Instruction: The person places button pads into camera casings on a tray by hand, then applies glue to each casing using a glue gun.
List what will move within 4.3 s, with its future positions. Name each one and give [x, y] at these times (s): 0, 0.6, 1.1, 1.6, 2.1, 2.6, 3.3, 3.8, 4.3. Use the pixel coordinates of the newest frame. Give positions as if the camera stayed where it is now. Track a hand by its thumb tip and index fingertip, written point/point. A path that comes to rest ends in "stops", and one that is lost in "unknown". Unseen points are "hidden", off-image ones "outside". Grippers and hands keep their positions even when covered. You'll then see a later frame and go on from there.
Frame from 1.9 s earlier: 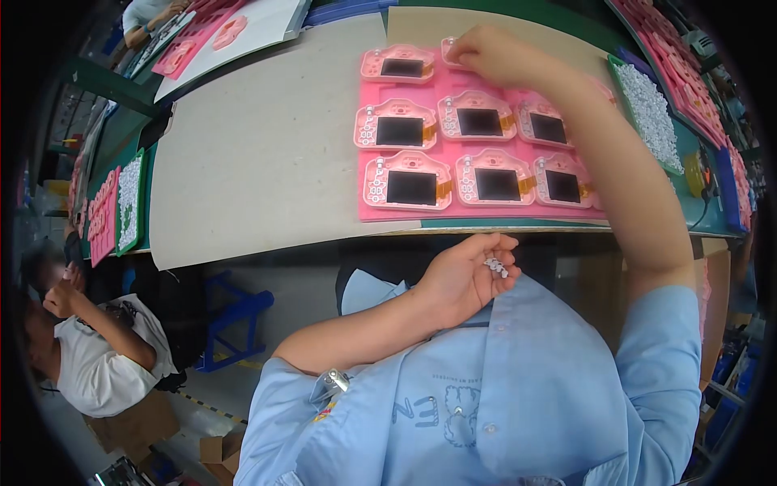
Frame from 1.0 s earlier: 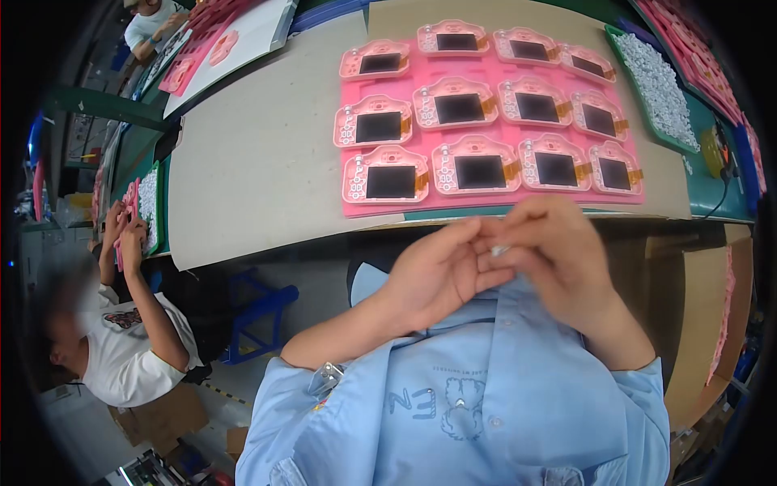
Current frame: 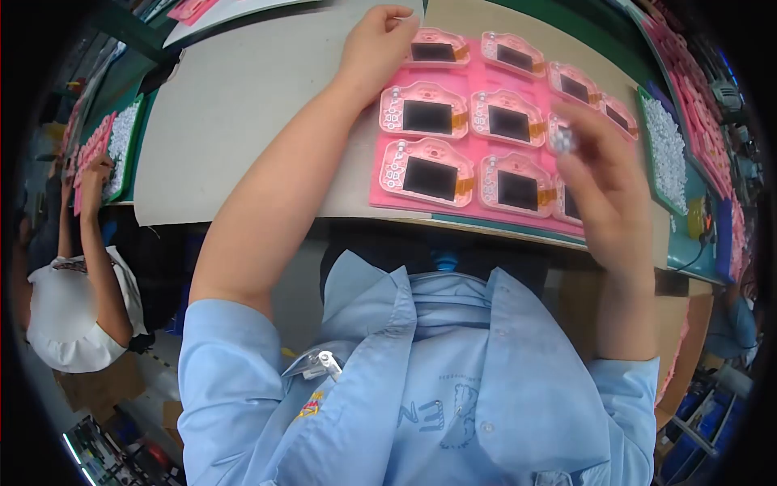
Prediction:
small white button pads: [562, 140] [427, 29] [433, 36] [433, 30] [430, 32] [430, 36] hidden hidden hidden
left hand: [412, 20]/[407, 19] outside outside outside outside outside outside outside/[399, 0] [396, 6]/[402, 2]
right hand: [564, 163]/[554, 130] [429, 32]/[434, 26] [427, 40]/[426, 31] [431, 32]/[433, 27] [431, 35]/[431, 30] [430, 38]/[432, 33] [456, 40]/[441, 34] [666, 166]/[661, 153] [663, 180]/[650, 161]

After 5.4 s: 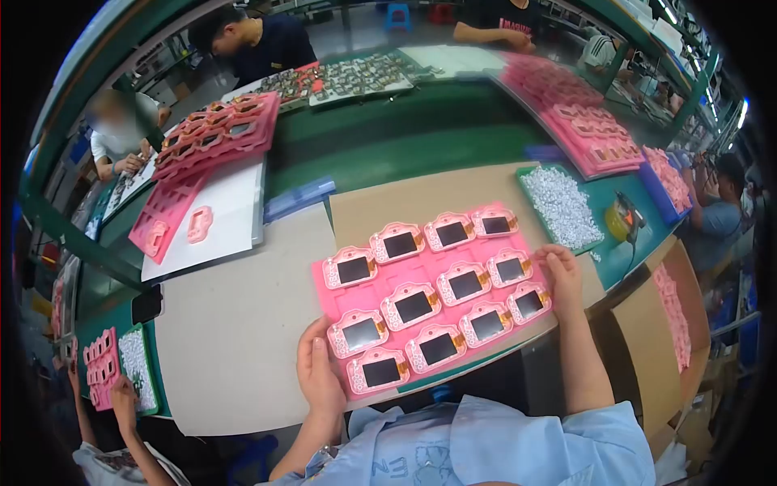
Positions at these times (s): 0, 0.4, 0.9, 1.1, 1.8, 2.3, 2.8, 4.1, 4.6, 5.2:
black glue gun: [629, 214] [629, 214] [629, 214] [629, 214] [629, 214] [629, 214] [629, 214] [629, 214] [629, 214] [638, 237]
left hand: [317, 340]/[323, 321] [306, 343]/[306, 323] unknown
right hand: [550, 256]/[545, 248] [548, 255]/[543, 250] [544, 253]/[540, 255] [546, 251]/[541, 252] [546, 255]/[539, 255] [545, 256]/[539, 255] [545, 255]/[538, 254] [540, 256]/[535, 255] [627, 211]/[631, 215] [645, 231]/[639, 223]

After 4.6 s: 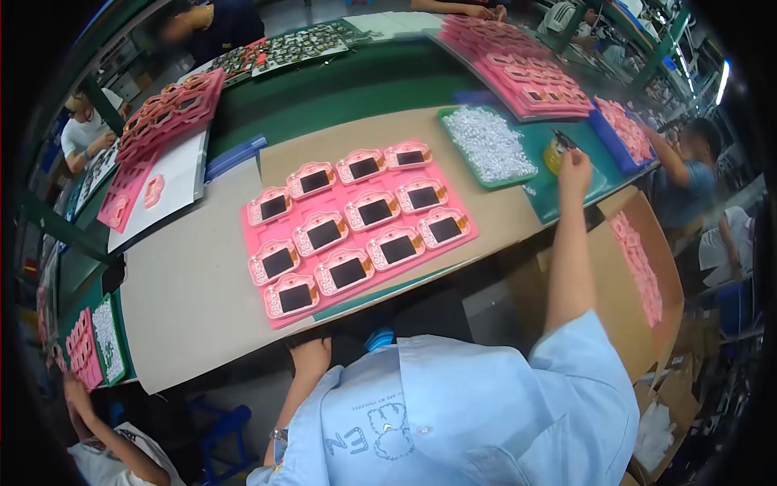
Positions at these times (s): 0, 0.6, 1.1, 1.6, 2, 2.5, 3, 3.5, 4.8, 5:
black glue gun: [565, 146] [572, 171] [330, 261] [289, 286] [277, 311] [266, 318] [265, 318] [270, 334] [309, 310] [333, 302]
left hand: [332, 342]/[323, 327] [349, 359]/[347, 345] [279, 315]/[248, 290] [290, 322]/[260, 284] [293, 321]/[257, 288] [292, 321]/[261, 293] [293, 321]/[262, 294] [292, 320]/[263, 297] [319, 312]/[298, 271] [332, 294]/[317, 255]
right hand: [564, 146]/[571, 152] [585, 165]/[578, 158] [406, 252]/[397, 240] [349, 276]/[343, 270] [325, 310]/[330, 286] [308, 317]/[319, 296] [305, 318]/[318, 298] [331, 326]/[343, 309] [390, 282]/[392, 279] [397, 284]/[401, 273]

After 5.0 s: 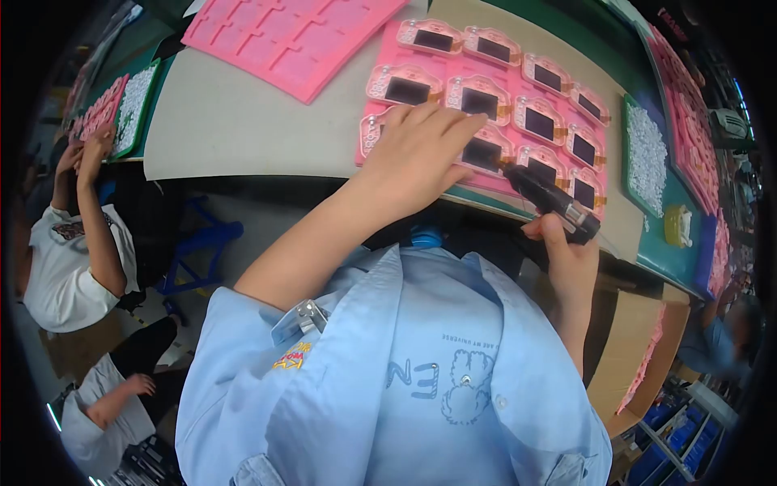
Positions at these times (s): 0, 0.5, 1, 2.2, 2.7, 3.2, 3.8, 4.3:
black glue gun: [549, 198] [532, 170] [531, 174] [533, 201] [552, 188] [592, 209] [586, 197] [588, 225]
left hand: [461, 171]/[483, 119] [466, 173]/[492, 120] [464, 174]/[486, 125] [463, 171]/[489, 134] [466, 174]/[491, 128] [524, 190]/[557, 149] stops
right hand: [544, 215]/[545, 206] [521, 185]/[526, 180] [518, 190]/[527, 192] [521, 220]/[536, 215] [538, 206]/[549, 196] [583, 221]/[584, 219] [576, 209]/[578, 208] [581, 235]/[586, 236]

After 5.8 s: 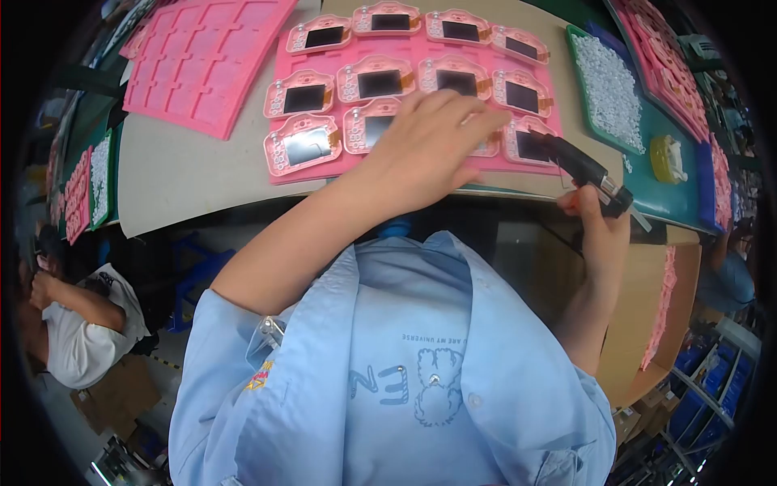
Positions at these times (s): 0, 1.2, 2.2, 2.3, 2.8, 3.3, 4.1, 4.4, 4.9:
black glue gun: [585, 170] [583, 172] [578, 194] [580, 187] [601, 162] [462, 103] [319, 70] [321, 69] [332, 82]
left hand: [473, 168]/[506, 118] [519, 166]/[548, 115] [517, 164]/[545, 121] [517, 163]/[545, 120] [473, 144]/[496, 94] [278, 128]/[271, 77] [290, 110]/[270, 64] stops
right hand: [582, 188]/[577, 184] [574, 185]/[579, 187] [567, 207]/[584, 207] [568, 200]/[581, 198] [610, 183]/[591, 166] [466, 129]/[465, 114] [306, 90]/[333, 84] [305, 89]/[332, 81] [318, 107]/[346, 98]

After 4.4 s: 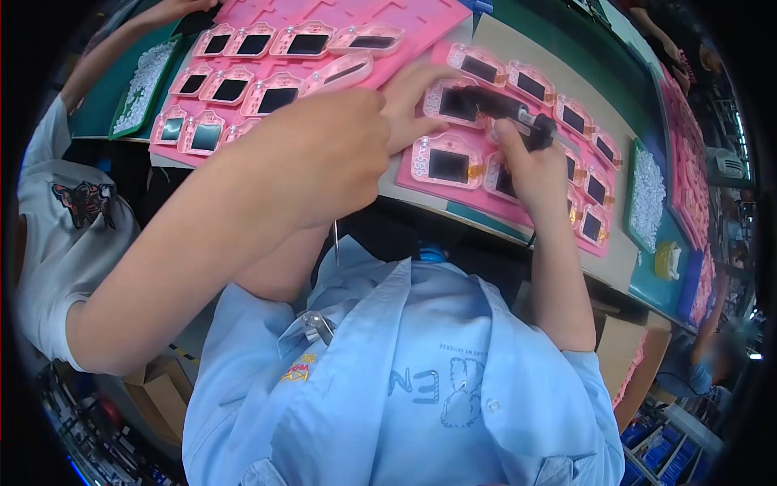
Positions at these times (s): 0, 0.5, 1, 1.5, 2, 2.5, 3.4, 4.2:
black glue gun: [505, 112] [509, 129] [514, 142] [518, 126] [583, 163] [563, 149] [566, 179] [627, 192]
left hand: [442, 123]/[456, 76] [441, 125]/[453, 77] [441, 122]/[456, 80] [441, 123]/[458, 76] [496, 146]/[530, 108] [503, 147]/[536, 105] [504, 148]/[531, 113] [530, 151]/[567, 114]
right hand: [494, 124]/[498, 123] [498, 145]/[504, 144] [500, 157]/[513, 154] [512, 142]/[516, 146] [583, 174]/[570, 182] [555, 161]/[555, 164] [554, 191]/[561, 188] [625, 200]/[607, 205]

